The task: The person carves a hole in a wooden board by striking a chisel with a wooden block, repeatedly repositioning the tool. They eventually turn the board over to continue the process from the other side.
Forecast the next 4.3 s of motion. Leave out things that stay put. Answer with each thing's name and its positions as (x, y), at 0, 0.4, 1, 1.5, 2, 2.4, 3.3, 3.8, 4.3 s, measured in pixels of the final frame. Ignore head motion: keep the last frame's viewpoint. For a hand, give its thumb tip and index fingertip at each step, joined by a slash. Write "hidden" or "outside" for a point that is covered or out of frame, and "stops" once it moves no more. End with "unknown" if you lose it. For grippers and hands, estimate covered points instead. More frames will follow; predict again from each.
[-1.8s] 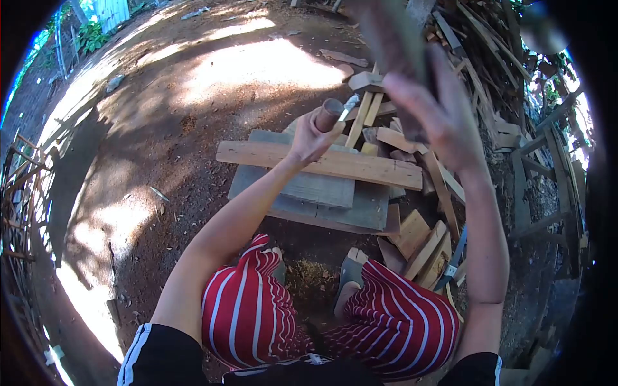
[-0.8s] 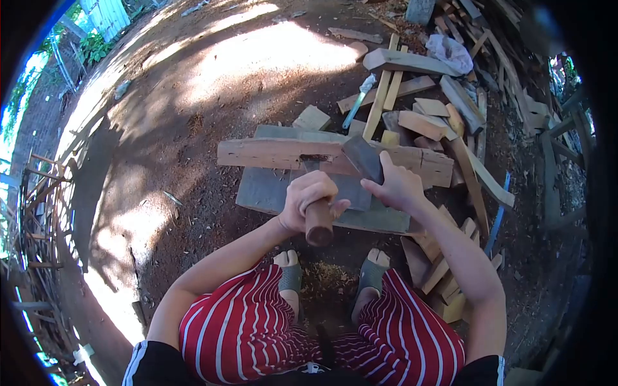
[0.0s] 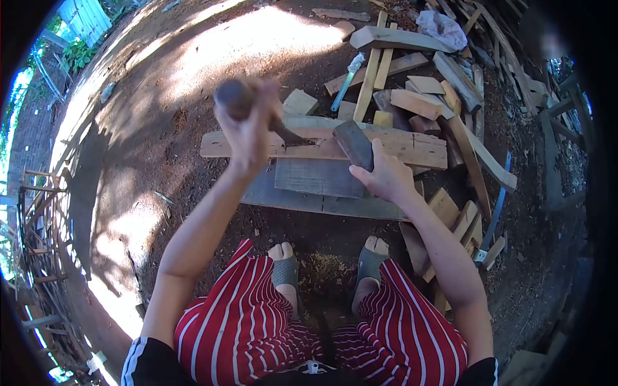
wooden-handled chisel: (266, 116) (279, 103) (277, 106) (290, 91) (287, 91) (300, 99) (302, 75) (300, 82) (265, 126)
dark wooden striking block: (358, 150) (358, 149) (359, 149) (362, 148) (299, 75) (352, 57) (400, 130) (398, 135) (391, 150)
left hand: (279, 90)/(270, 107) (287, 59)/(282, 74) (286, 57)/(282, 78) (316, 57)/(305, 68) (324, 75)/(313, 69) (324, 86)/(315, 78) (324, 42)/(314, 42) (328, 50)/(316, 48) (287, 84)/(274, 98)
right hand: (355, 170)/(376, 150) (355, 170)/(377, 148) (355, 170)/(377, 149) (358, 161)/(374, 141) (303, 101)/(335, 48) (335, 74)/(356, 50) (390, 144)/(410, 127) (388, 150)/(411, 130) (386, 167)/(403, 150)

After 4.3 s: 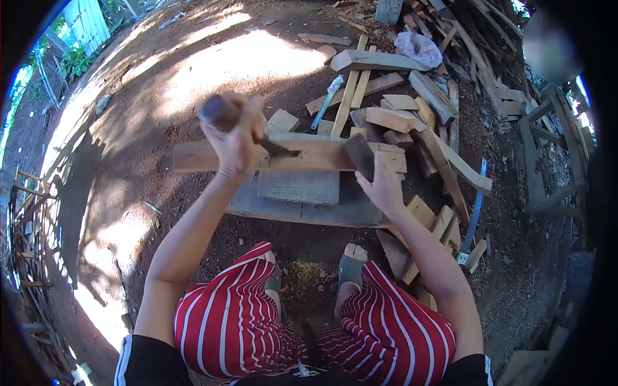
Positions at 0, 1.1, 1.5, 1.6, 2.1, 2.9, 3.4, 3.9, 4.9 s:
wooden-handled chisel: (249, 131) (268, 109) (264, 110) (261, 110) (237, 118) (241, 117) (231, 123) (233, 123) (247, 121)
dark wooden striking block: (363, 160) (364, 168) (412, 149) (414, 148) (404, 148) (398, 149) (396, 145) (404, 147) (265, 15)
wooden board with carved slot: (293, 154) (305, 153) (300, 154) (301, 154) (287, 161) (282, 160) (284, 161) (290, 162) (269, 162)
left hand: (267, 98)/(257, 109) (292, 88)/(283, 94) (285, 85)/(278, 95) (283, 85)/(276, 96) (256, 89)/(249, 100) (260, 93)/(252, 102) (251, 102)/(243, 111) (252, 104)/(247, 113) (267, 112)/(263, 115)
right hand: (359, 175)/(374, 159) (363, 183)/(377, 159) (398, 150)/(412, 148) (406, 143)/(413, 145) (398, 141)/(402, 142) (392, 144)/(397, 141) (390, 140)/(396, 137) (398, 142)/(404, 141) (216, 59)/(257, 15)

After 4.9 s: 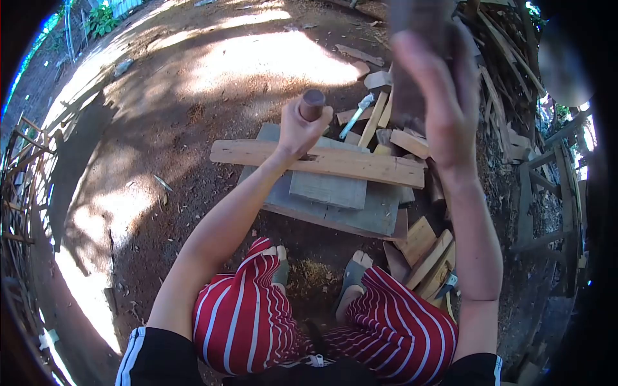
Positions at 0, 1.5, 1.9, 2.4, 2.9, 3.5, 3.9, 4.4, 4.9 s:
wooden-handled chisel: (308, 118) (297, 133) (274, 117) (254, 106) (223, 169) (297, 101) (317, 112) (319, 114) (327, 115)
dark wooden striking block: (418, 53) (369, 165) (370, 165) (406, 169) (430, 188) (374, 167) (372, 166) (379, 170) (369, 92)
wooden board with carved slot: (321, 160) (327, 161) (328, 161) (312, 159) (328, 163) (325, 162) (328, 163) (329, 163) (357, 156)
left hand: (331, 115)/(324, 116) (327, 137)/(316, 138) (263, 71)/(264, 84) (273, 113)/(272, 101) (257, 168)/(267, 140) (318, 78)/(309, 73) (337, 80)/(329, 87) (341, 93)/(329, 94) (348, 103)/(341, 95)
right hand: (382, 68)/(396, 42) (364, 179)/(382, 169) (365, 178)/(383, 169) (400, 167)/(404, 162) (434, 178)/(424, 186) (369, 177)/(381, 172) (366, 177)/(379, 170) (373, 170)/(381, 168) (372, 90)/(381, 82)

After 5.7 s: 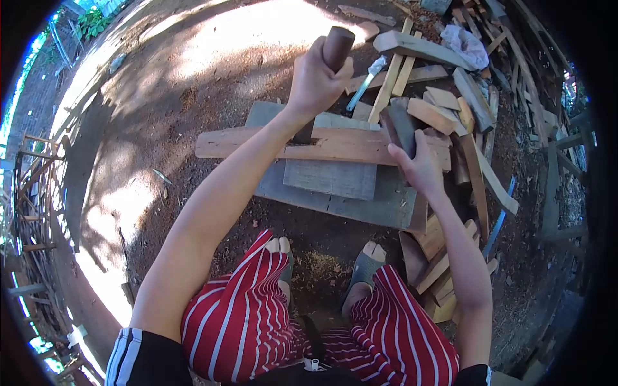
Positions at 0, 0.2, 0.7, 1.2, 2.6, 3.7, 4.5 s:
wooden-handled chisel: (320, 87) (319, 78) (322, 88) (234, 105) (300, 137) (306, 166) (277, 93)
dark wooden striking block: (402, 137) (399, 128) (389, 139) (387, 139) (535, 78) (380, 151) (383, 154)
wooden board with carved slot: (325, 144) (327, 141) (325, 144) (326, 145) (308, 166) (324, 140) (319, 142)
left hand: (350, 60)/(335, 54) (347, 51)/(335, 47) (345, 74)/(332, 67) (211, 69)/(206, 83) (329, 119)/(312, 121) (332, 162)/(314, 163) (300, 55)/(288, 69)
right hand: (391, 146)/(410, 138) (390, 142)/(408, 132) (382, 154)/(402, 135) (382, 156)/(403, 141) (443, 162)/(483, 93) (371, 168)/(399, 150) (373, 169)/(400, 150)

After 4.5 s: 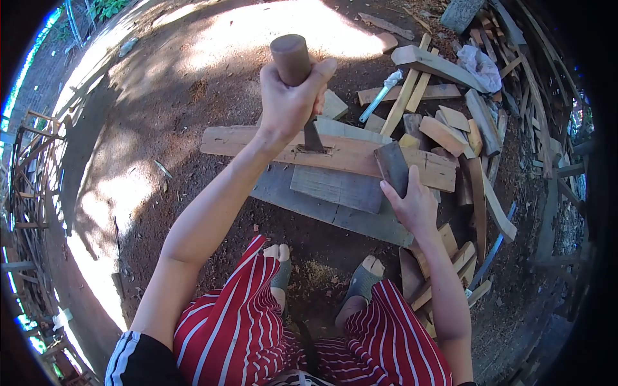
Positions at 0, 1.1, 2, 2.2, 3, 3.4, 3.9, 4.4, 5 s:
wooden-handled chisel: (303, 101) (335, 141) (308, 95) (273, 98) (297, 98) (318, 98) (324, 105) (321, 104) (315, 110)
dark wooden striking block: (395, 172) (385, 161) (398, 168) (399, 168) (399, 169) (472, 110) outside (381, 64) (380, 161)
wooden board with carved slot: (331, 152) (338, 166) (333, 153) (333, 152) (331, 152) (334, 155) stops
left hand: (333, 64)/(318, 77) (363, 143)/(356, 130) (329, 65)/(320, 71) (272, 56)/(260, 66) (315, 62)/(307, 73) (343, 83)/(330, 86) (352, 93)/(346, 88) (354, 85)/(345, 85) (339, 89)/(329, 93)
right hand: (384, 186)/(412, 169) (402, 202)/(441, 145) (390, 188)/(413, 174) (392, 190)/(414, 175) (391, 189)/(414, 173) (466, 134)/(470, 96) (377, 36)/(414, 5) (378, 114)/(407, 94) (376, 182)/(399, 165)

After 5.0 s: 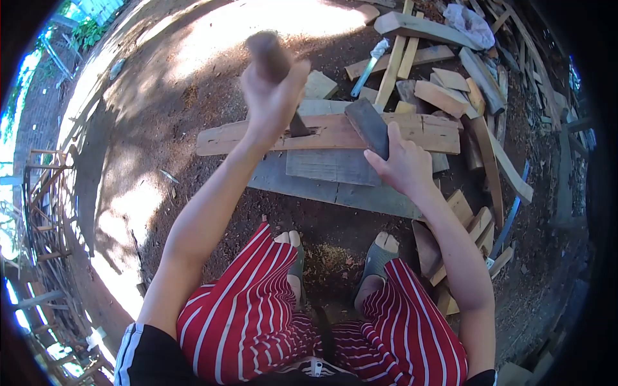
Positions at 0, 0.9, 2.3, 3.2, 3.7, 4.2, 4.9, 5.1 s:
wooden-handled chisel: (284, 92) (273, 92) (282, 93) (286, 101) (289, 98) (275, 74) (236, 101) (232, 105)
dark wooden striking block: (372, 132) (372, 131) (369, 45) (223, 49) (320, 64) (371, 121) stops
wooden board with carved slot: (328, 132) (323, 133) (300, 148) (300, 148) (300, 148) (327, 133) (320, 135) (320, 134)
left hand: (303, 66)/(294, 72) (292, 60)/(282, 68) (306, 79)/(294, 79) (312, 92)/(305, 83) (315, 86)/(308, 78) (286, 40)/(282, 48) (203, 64)/(214, 78) (185, 65)/(202, 77)
right hand: (371, 155)/(394, 134) (370, 154)/(392, 136) (353, 84)/(386, 53) (250, 123)/outside (321, 120)/(361, 60) (372, 142)/(391, 115) stops

